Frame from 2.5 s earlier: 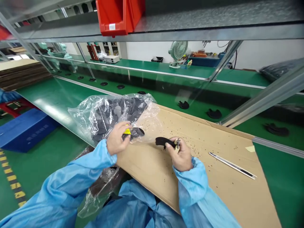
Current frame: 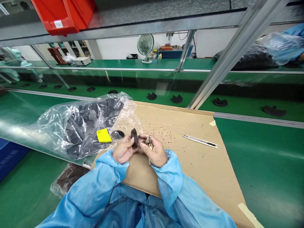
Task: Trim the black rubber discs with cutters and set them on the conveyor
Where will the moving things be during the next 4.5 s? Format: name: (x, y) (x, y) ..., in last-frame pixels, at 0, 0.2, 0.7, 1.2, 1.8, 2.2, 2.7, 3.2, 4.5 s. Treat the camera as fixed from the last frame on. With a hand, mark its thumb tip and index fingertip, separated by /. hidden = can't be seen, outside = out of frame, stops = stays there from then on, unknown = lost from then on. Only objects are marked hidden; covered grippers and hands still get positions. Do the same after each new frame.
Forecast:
small metal cutters: (150, 143) (147, 145) (147, 147) (152, 137) (155, 137) (156, 135) (160, 131) (149, 136) (145, 139)
curved black rubber piece: (134, 138) (136, 142) (136, 144) (127, 89) (128, 96) stops
curved black rubber piece: (152, 96) (152, 96) (152, 96) (152, 96) (152, 96) (149, 92) (136, 123) (135, 128) (135, 129)
left hand: (137, 139)/(136, 135) (136, 140)/(138, 137) (138, 139)/(139, 138) (129, 90)/(128, 85) (151, 97)/(148, 95) (149, 93)/(144, 92) (133, 120)/(133, 116) (136, 125)/(136, 123) (136, 125)/(137, 125)
right hand: (141, 143)/(140, 137) (141, 144)/(139, 142) (142, 145)/(139, 143) (147, 135)/(147, 133) (150, 133)/(150, 134) (150, 135)/(155, 129) (154, 131)/(156, 123) (145, 136)/(146, 129) (143, 140)/(140, 133)

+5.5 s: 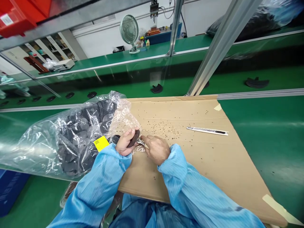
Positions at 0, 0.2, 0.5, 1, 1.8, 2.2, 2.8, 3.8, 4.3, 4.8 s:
small metal cutters: (143, 143) (144, 141) (157, 129) (113, 136) (166, 122) (159, 128) (154, 129) (148, 134) (146, 136) (144, 139)
curved black rubber piece: (134, 138) (135, 136) (139, 147) (132, 174) (129, 124) (133, 128) (132, 128) (134, 133) stops
black rubber disc: (115, 139) (115, 139) (115, 139) (130, 133) (157, 123) (145, 127) (141, 130) (141, 133) hidden hidden
left hand: (137, 130)/(138, 130) (137, 128)/(139, 128) (137, 142)/(142, 136) (136, 178)/(151, 167) (134, 129)/(134, 127) (138, 131)/(138, 122) (139, 131)/(138, 122) (140, 135)/(139, 133) (136, 129)/(138, 126) (135, 130)/(140, 128)
right hand: (147, 146)/(141, 140) (146, 144)/(141, 138) (151, 131)/(151, 126) (115, 143)/(109, 136) (158, 120)/(162, 115) (149, 126)/(152, 121) (146, 128)/(147, 129) (138, 136)/(144, 136) (140, 135)/(136, 130) (141, 137)/(135, 134)

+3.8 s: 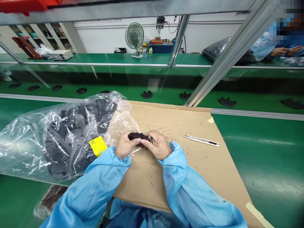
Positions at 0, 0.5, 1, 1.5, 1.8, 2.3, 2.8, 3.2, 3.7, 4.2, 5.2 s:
small metal cutters: (150, 139) (149, 141) (146, 144) (152, 139) (158, 132) (153, 131) (156, 129) (158, 127) (149, 136) (146, 136) (146, 138)
curved black rubber piece: (136, 136) (137, 133) (138, 135) (136, 133) (125, 102) (125, 93) (120, 92) stops
curved black rubber piece: (147, 95) (147, 95) (147, 95) (147, 95) (147, 95) (147, 95) (145, 96) (137, 127) (132, 130) stops
left hand: (142, 139)/(140, 137) (138, 132)/(139, 129) (138, 134)/(141, 132) (139, 132)/(137, 129) (128, 101)/(127, 95) (141, 95)/(136, 91) (143, 94)/(140, 88) (135, 122)/(135, 117) (134, 126)/(132, 121) stops
right hand: (140, 139)/(145, 141) (142, 139)/(139, 134) (143, 141)/(138, 138) (147, 135)/(145, 134) (150, 129)/(155, 124) (147, 131)/(151, 126) (147, 128)/(155, 125) (154, 130)/(155, 121) (144, 138)/(145, 128) (144, 137)/(144, 129) (142, 140)/(142, 132)

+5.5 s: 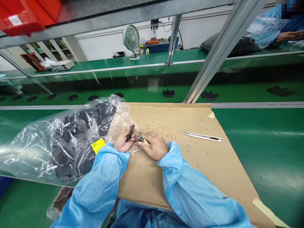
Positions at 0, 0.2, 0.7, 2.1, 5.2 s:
curved black rubber piece: (130, 133) (131, 134) (132, 136) (148, 178) hidden
left hand: (132, 126)/(133, 125) (133, 126)/(134, 127) (135, 128)/(136, 128) (140, 184)/(152, 175) unknown
right hand: (139, 142)/(139, 134) (139, 143)/(138, 135) (139, 144)/(138, 138) (124, 140)/(117, 138) unknown

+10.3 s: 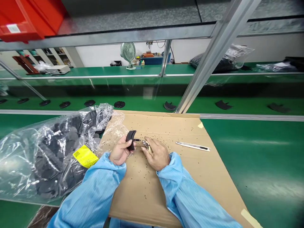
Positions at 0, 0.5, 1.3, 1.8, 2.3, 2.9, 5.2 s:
small metal cutters: (147, 146) (147, 147) (146, 147) (147, 146) (147, 146) (144, 151) (94, 139)
curved black rubber piece: (131, 139) (131, 140) (130, 140) (130, 140) (130, 139) (126, 143) hidden
left hand: (133, 141)/(133, 136) (133, 141)/(133, 135) (133, 141)/(132, 135) (133, 140)/(132, 134) (133, 140)/(131, 134) (128, 135)/(128, 135) unknown
right hand: (143, 148)/(143, 138) (142, 148)/(143, 139) (144, 149)/(141, 143) (144, 147)/(144, 140) (143, 149)/(141, 143) (141, 153)/(138, 144) (93, 144)/(93, 138)

